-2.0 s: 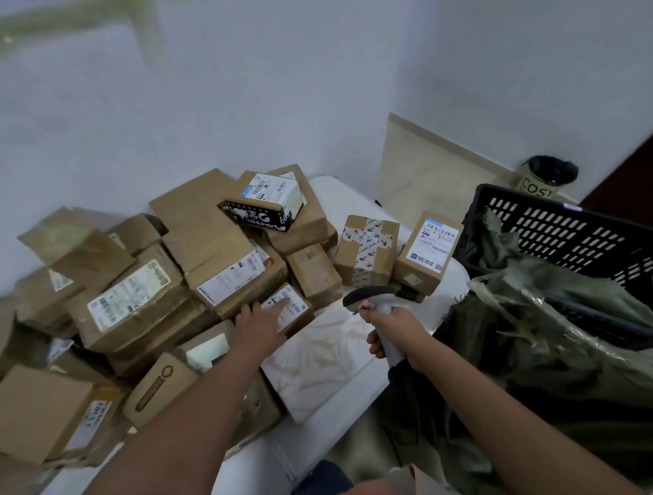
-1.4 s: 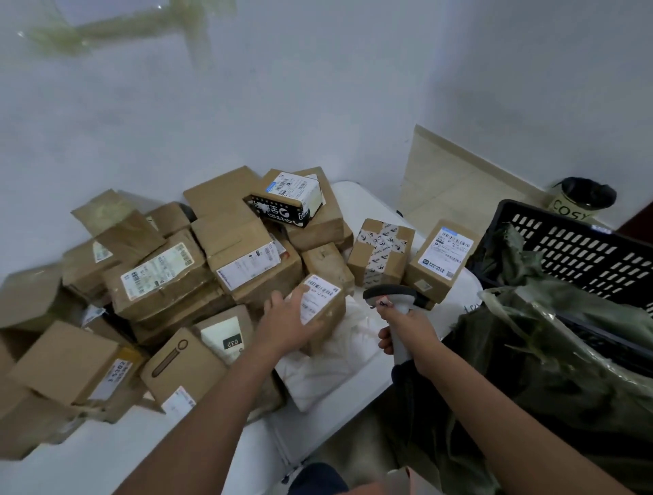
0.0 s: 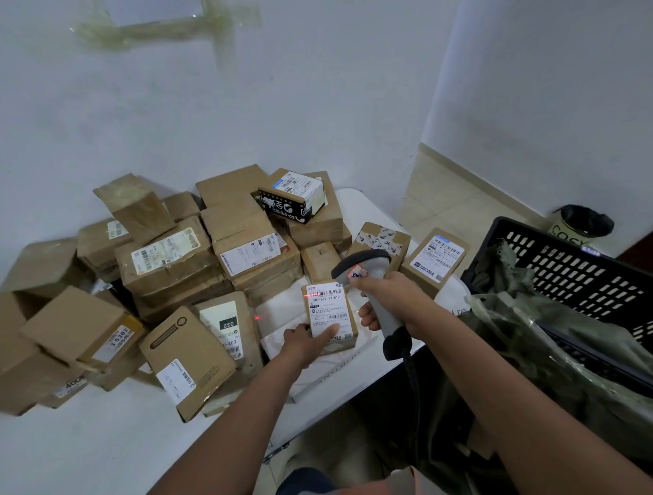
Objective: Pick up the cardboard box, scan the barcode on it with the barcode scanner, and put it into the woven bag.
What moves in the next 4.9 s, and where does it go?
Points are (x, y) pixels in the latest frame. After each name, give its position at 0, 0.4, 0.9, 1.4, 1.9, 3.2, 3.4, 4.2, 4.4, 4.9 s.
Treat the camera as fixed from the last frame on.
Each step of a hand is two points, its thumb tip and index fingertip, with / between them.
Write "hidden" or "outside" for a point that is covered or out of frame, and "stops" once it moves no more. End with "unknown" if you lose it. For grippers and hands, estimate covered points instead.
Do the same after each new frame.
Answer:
handheld barcode scanner: (373, 281) (378, 280) (441, 324) (590, 450) (635, 494) (406, 304) (408, 307) (395, 318) (393, 326) (411, 315)
small cardboard box with white label: (330, 314) (329, 314) (333, 309) (468, 420) (507, 413) hidden hidden hidden hidden hidden
small cardboard box with handwritten label: (321, 262) (321, 262) (321, 262) (321, 262) (321, 262) (321, 262) (318, 259) (313, 300) (312, 310) (317, 295)
left hand: (337, 323)/(316, 328) (338, 323)/(314, 328) (367, 325)/(335, 282) (470, 391)/(468, 407) (497, 392)/(491, 410) (341, 287)/(352, 283) (346, 284)/(344, 283) (294, 298)/(298, 287) (294, 318)/(308, 304) (320, 317)/(298, 296)
right hand: (351, 280)/(361, 293) (355, 279)/(364, 293) (422, 318)/(425, 339) (573, 427)/(561, 448) (619, 465)/(609, 488) (389, 299)/(391, 314) (391, 300)/(393, 315) (378, 312)/(378, 329) (378, 322)/(377, 338) (394, 311)/(392, 327)

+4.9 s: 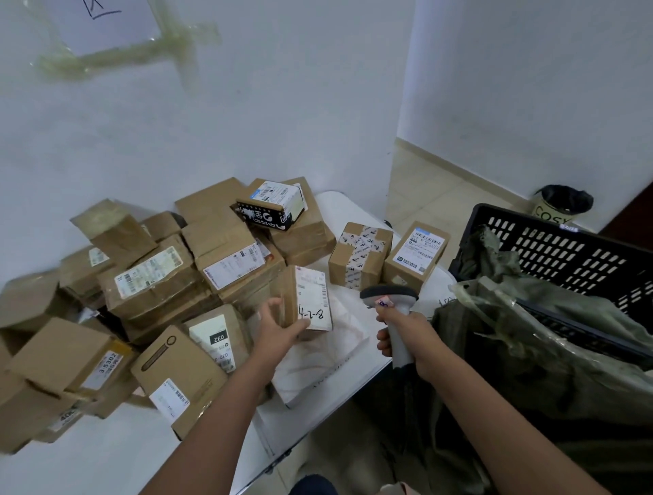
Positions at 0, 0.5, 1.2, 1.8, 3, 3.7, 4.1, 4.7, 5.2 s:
handheld barcode scanner: (394, 308) (380, 291) (386, 292) (383, 289) (393, 285) (603, 445) (652, 472) (540, 381) (370, 311)
small cardboard box with handwritten label: (304, 299) (317, 307) (310, 307) (317, 307) (323, 304) (460, 443) (530, 436) hidden hidden
left hand: (308, 321)/(284, 302) (317, 338)/(297, 313) (290, 306)/(286, 304) (296, 295)/(296, 296) (301, 293)/(302, 297) (457, 411)/(456, 429) (528, 418)/(511, 435) (447, 369)/(442, 380) (299, 337)/(308, 334)
right hand: (376, 307)/(377, 322) (361, 291)/(364, 306) (369, 298)/(377, 308) (370, 300)/(379, 309) (379, 297)/(386, 303) (579, 425)/(582, 449) (633, 447)/(627, 471) (523, 365)/(516, 387) (356, 313)/(359, 330)

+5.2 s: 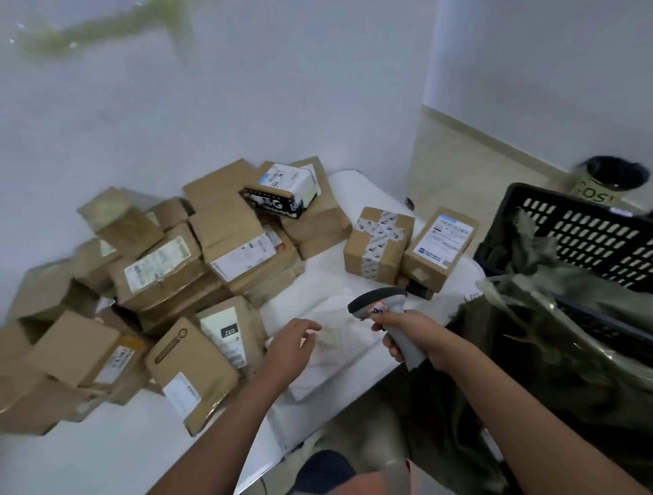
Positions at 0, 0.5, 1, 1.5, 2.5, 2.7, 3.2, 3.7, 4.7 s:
handheld barcode scanner: (387, 312) (307, 306) (324, 314) (331, 320) (392, 314) (371, 317) (359, 321) (360, 321) outside
flat cardboard box with printed logo: (192, 374) (185, 375) (238, 343) (244, 345) (334, 334) (331, 335) (327, 337) (327, 337) (511, 434)
left hand: (311, 335)/(321, 331) (228, 342)/(195, 317) (276, 344)/(261, 304) (252, 365)/(211, 341) (317, 367)/(295, 312) (320, 366)/(291, 312) (322, 365)/(291, 312) (322, 365)/(292, 311) (501, 430)/(493, 456)
right hand: (372, 315)/(374, 332) (291, 312)/(298, 324) (308, 319)/(312, 332) (315, 325)/(318, 339) (374, 318)/(380, 330) (352, 322)/(362, 336) (339, 328)/(354, 340) (339, 328)/(354, 341) (647, 438)/(638, 463)

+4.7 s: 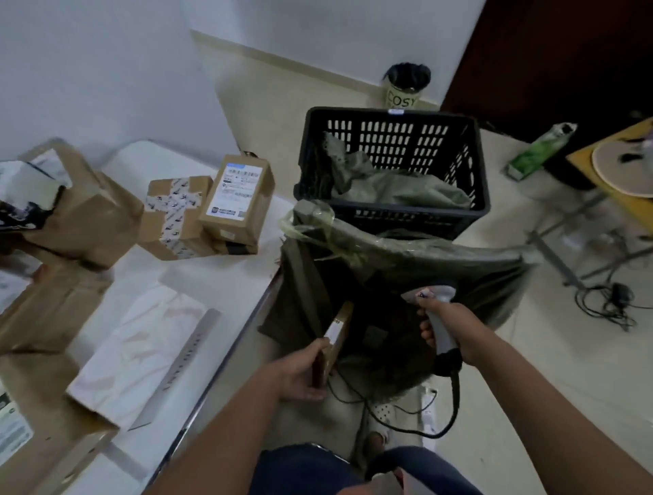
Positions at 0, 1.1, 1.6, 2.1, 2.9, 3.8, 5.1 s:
handheld barcode scanner: (434, 307) (303, 259) (280, 211) (263, 219) (172, 268) (102, 256) (152, 248)
cardboard box with blue and white label: (238, 200) (238, 200) (238, 197) (208, 202) (137, 303) (144, 301) (136, 302)
left hand: (332, 343)/(334, 366) (223, 271)/(230, 263) (250, 222)/(217, 191) (199, 237)/(177, 209) (158, 332)/(114, 305) (154, 341)/(118, 308) (147, 315)/(118, 304)
right hand: (417, 295)/(418, 317) (283, 261)/(290, 277) (260, 213)/(265, 230) (243, 220)/(251, 237) (147, 279)/(164, 293) (73, 274)/(106, 286) (124, 263)/(151, 277)

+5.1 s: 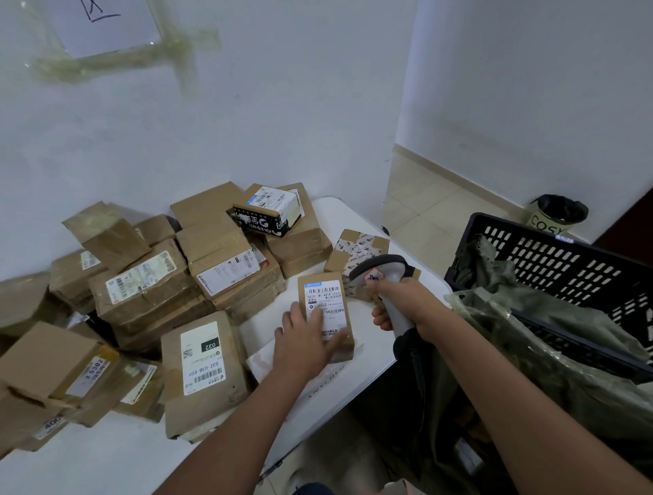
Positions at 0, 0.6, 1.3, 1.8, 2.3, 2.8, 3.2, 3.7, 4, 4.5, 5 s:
handheld barcode scanner: (388, 281) (515, 367) (625, 462) (594, 447) (562, 425) (480, 315) (476, 303) (467, 304) (447, 302) (396, 300) (390, 295)
cardboard box with blue and white label: (326, 313) (397, 357) (513, 421) (406, 391) hidden hidden hidden hidden hidden hidden hidden
small cardboard box with black tape: (410, 275) (410, 275) (410, 275) (410, 275) (410, 275) (410, 275) (401, 280) (416, 292) (367, 295) (322, 304) (321, 303)
left hand: (346, 327)/(317, 309) (408, 346)/(397, 326) (501, 380)/(509, 412) (378, 369)/(368, 386) (445, 383)/(452, 393) (397, 312)/(401, 296) (411, 314)/(414, 297) (412, 297)/(408, 285) (348, 299)/(360, 300) (297, 298)/(315, 309) (297, 294)/(308, 303)
right hand: (367, 284)/(375, 301) (493, 359)/(498, 381) (601, 441)/(605, 467) (576, 429)/(578, 453) (543, 408)/(542, 431) (464, 313)/(467, 332) (456, 298)/(458, 315) (450, 299)/(449, 312) (428, 299)/(431, 315) (380, 301)/(381, 313) (372, 296)/(374, 308)

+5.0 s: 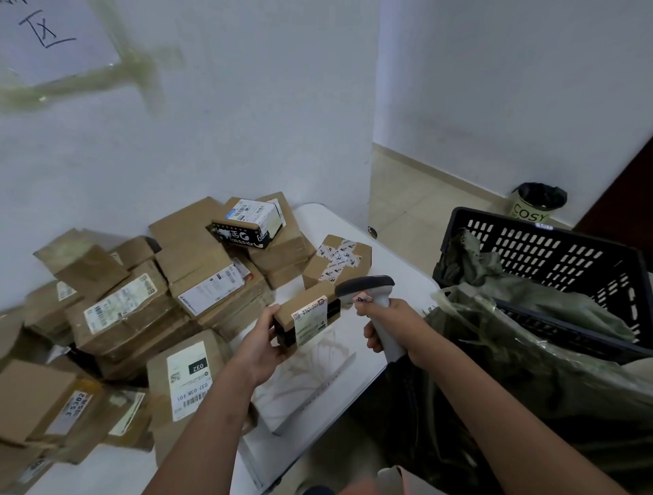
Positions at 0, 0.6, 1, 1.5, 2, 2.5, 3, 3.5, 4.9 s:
handheld barcode scanner: (373, 300) (376, 307) (371, 312) (364, 304) (366, 301) (362, 302) (367, 301) (407, 303) (583, 421)
small cardboard box with black tape: (307, 313) (291, 341) (296, 339) (303, 324) (309, 323) (311, 324) (311, 321) (322, 313) hidden
left hand: (281, 306)/(294, 314) (264, 340)/(275, 354) (299, 367)/(268, 326) (295, 344)/(287, 324) (301, 336)/(292, 322) (301, 337)/(293, 321) (301, 334)/(292, 319) (312, 325)/(304, 312) (446, 423)/(445, 429)
right hand: (355, 303)/(359, 314) (359, 312)/(362, 323) (354, 316)/(357, 327) (348, 312)/(354, 323) (349, 309)/(358, 323) (345, 312)/(352, 324) (348, 309)/(358, 322) (388, 307)/(395, 322) (563, 407)/(565, 430)

